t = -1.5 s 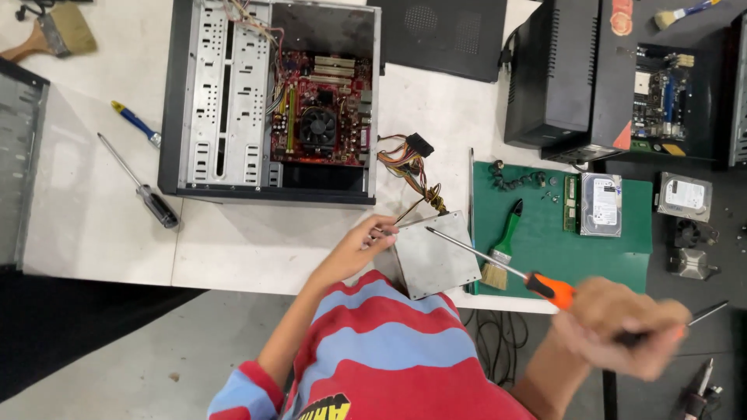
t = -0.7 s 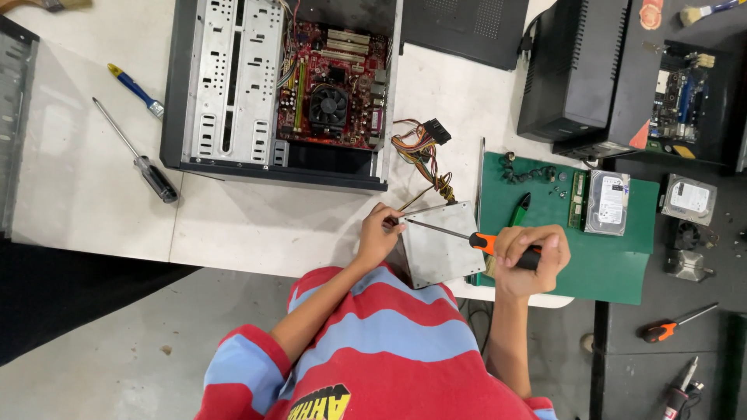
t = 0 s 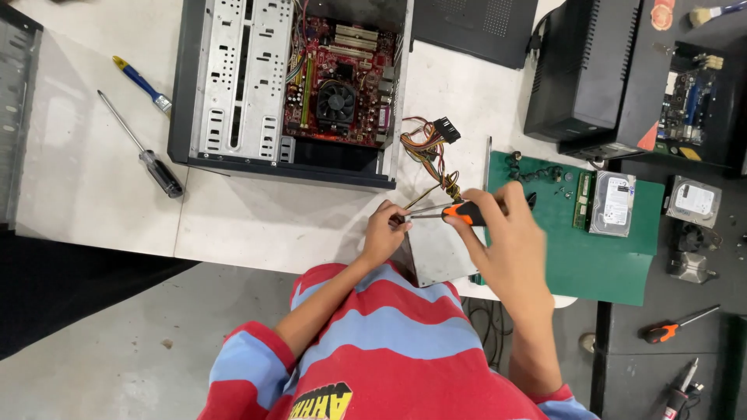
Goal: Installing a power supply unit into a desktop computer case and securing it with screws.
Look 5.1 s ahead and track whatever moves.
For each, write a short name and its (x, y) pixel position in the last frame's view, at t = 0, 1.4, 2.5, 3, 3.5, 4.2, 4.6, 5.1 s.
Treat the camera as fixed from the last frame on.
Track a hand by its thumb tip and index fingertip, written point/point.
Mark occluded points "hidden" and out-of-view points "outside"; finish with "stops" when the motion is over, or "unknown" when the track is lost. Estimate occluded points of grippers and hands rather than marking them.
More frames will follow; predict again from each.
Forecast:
orange and black screwdriver: (449, 212) (466, 219) (451, 234) (454, 216) (458, 211) (440, 229) (449, 217) (452, 220)
right hand: (451, 218)/(473, 201) (496, 229)/(491, 183) (491, 245)/(455, 222) (463, 223)/(473, 193) (463, 218)/(479, 180) (456, 249)/(448, 237) (482, 232)/(466, 205) (465, 228)/(462, 199)

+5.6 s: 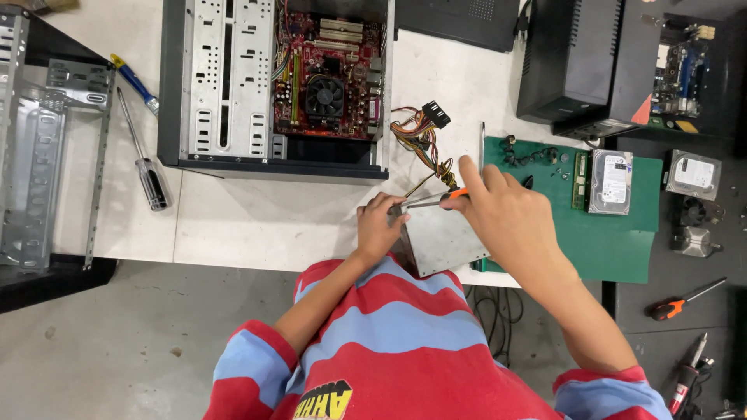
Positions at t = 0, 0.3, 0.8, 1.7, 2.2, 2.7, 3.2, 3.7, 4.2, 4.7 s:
orange and black screwdriver: (449, 196) (447, 201) (455, 192) (440, 197) (424, 207) (430, 201) (436, 193) (446, 186) (473, 220) (597, 247)
left hand: (409, 215)/(405, 201) (429, 210)/(425, 195) (425, 204)/(431, 202) (435, 186)/(425, 212) (440, 198)/(414, 206) (434, 201)/(424, 213) (416, 236)/(411, 200) (418, 236)/(410, 202) (417, 234)/(405, 200) (415, 235)/(411, 210)
right hand: (447, 204)/(460, 168) (460, 216)/(439, 184) (471, 216)/(440, 191) (464, 204)/(455, 189) (432, 193)/(445, 184) (433, 215)/(417, 230) (449, 160)/(431, 187) (512, 136)/(478, 149) (581, 192)/(539, 198) (709, 298)/(675, 279)

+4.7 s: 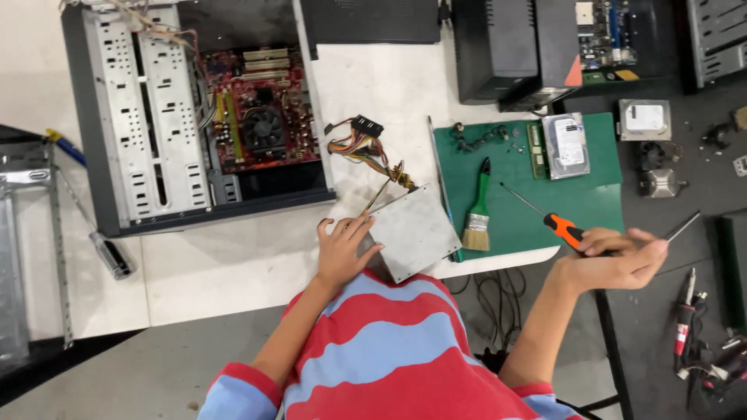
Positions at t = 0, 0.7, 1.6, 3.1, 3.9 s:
orange and black screwdriver: (551, 220) (545, 242) (534, 245) (501, 238) (501, 238)
grey power supply unit with cables: (412, 233) (419, 234) (414, 237) (411, 229) (405, 260)
left hand: (382, 244)/(373, 220) (403, 232)/(394, 207) (424, 193)/(423, 189) (387, 215)/(383, 207) (379, 223)/(386, 222)
right hand: (663, 249)/(630, 236) (564, 255)/(577, 263) (555, 265)/(563, 272) (392, 278)/(437, 214) (403, 291)/(437, 222)

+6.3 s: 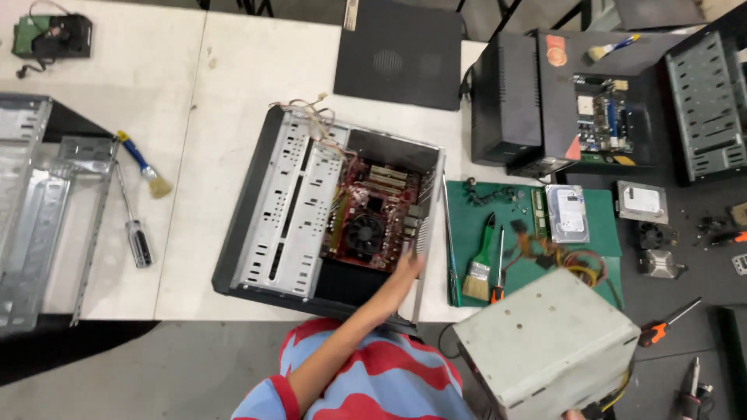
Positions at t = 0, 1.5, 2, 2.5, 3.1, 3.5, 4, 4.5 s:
grey power supply unit with cables: (546, 345) (365, 261) (367, 257) (371, 269) (359, 275) (357, 273) (358, 283) (360, 280)
open computer case with red motherboard: (333, 216) (331, 211) (331, 211) (331, 211) (331, 211) (322, 204) stops
left hand: (418, 254)/(409, 246) (342, 174)/(357, 193) (382, 184)/(384, 186) (392, 211)/(381, 221) (344, 235)/(330, 199) (355, 272)/(340, 241) (352, 280)/(340, 260) (357, 283)/(351, 263)
right hand: (602, 405)/(610, 396) (370, 301)/(383, 219) (360, 293)/(371, 222) (361, 307)/(355, 240) (422, 255)/(419, 243) (389, 265)/(395, 273) (380, 292)/(396, 282) (382, 286)/(398, 284)

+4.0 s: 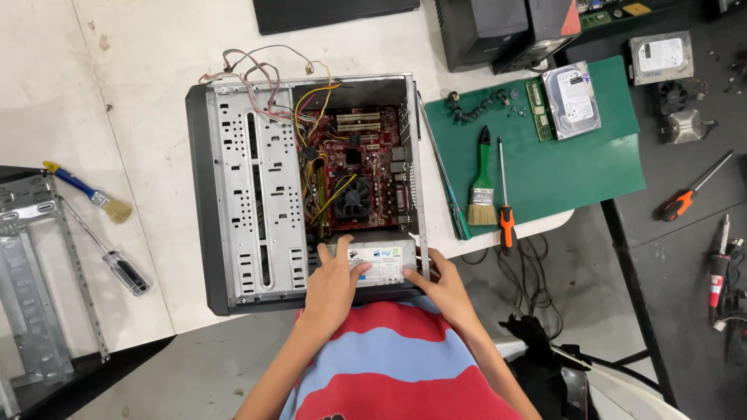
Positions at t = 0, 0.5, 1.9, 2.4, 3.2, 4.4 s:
open computer case with red motherboard: (310, 191) (308, 191) (306, 187) (303, 189) (312, 181) (312, 175)
left hand: (367, 261)/(347, 241) (373, 264)/(360, 243) (370, 269)/(345, 250) (372, 269)/(344, 239) (368, 265)/(335, 245) (333, 260)/(330, 250)
right hand: (399, 268)/(412, 247) (400, 263)/(415, 249) (401, 269)/(409, 254) (404, 265)/(424, 248) (406, 295)/(413, 251) (423, 280)/(408, 252)

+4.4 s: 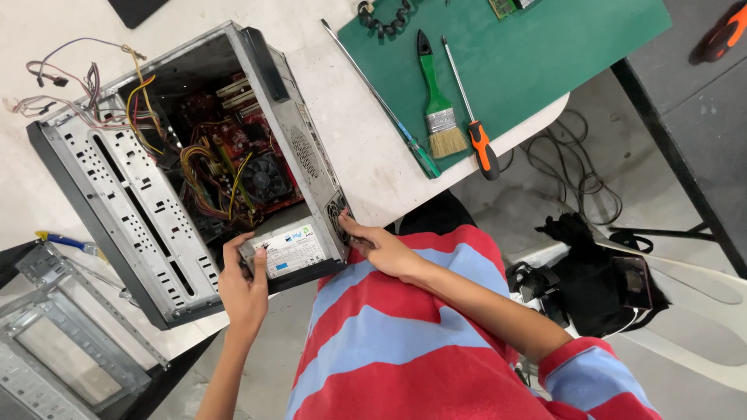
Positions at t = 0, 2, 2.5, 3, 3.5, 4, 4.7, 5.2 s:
orange and black screwdriver: (475, 125) (475, 125) (475, 125) (475, 125) (477, 104) (500, 120) (434, 228) (444, 223)
grey power supply unit with cables: (288, 247) (279, 260) stops
open computer case with red motherboard: (193, 175) (203, 206) stops
small screw: hidden hidden hidden (381, 164) hidden hidden (246, 213) (231, 226)
right hand: (357, 247)/(338, 218) (490, 47)/(496, 39) outside (382, 165)/(402, 97) (451, 159)/(466, 121) (483, 171)/(483, 164) (411, 284)/(404, 258) (427, 272)/(417, 263)

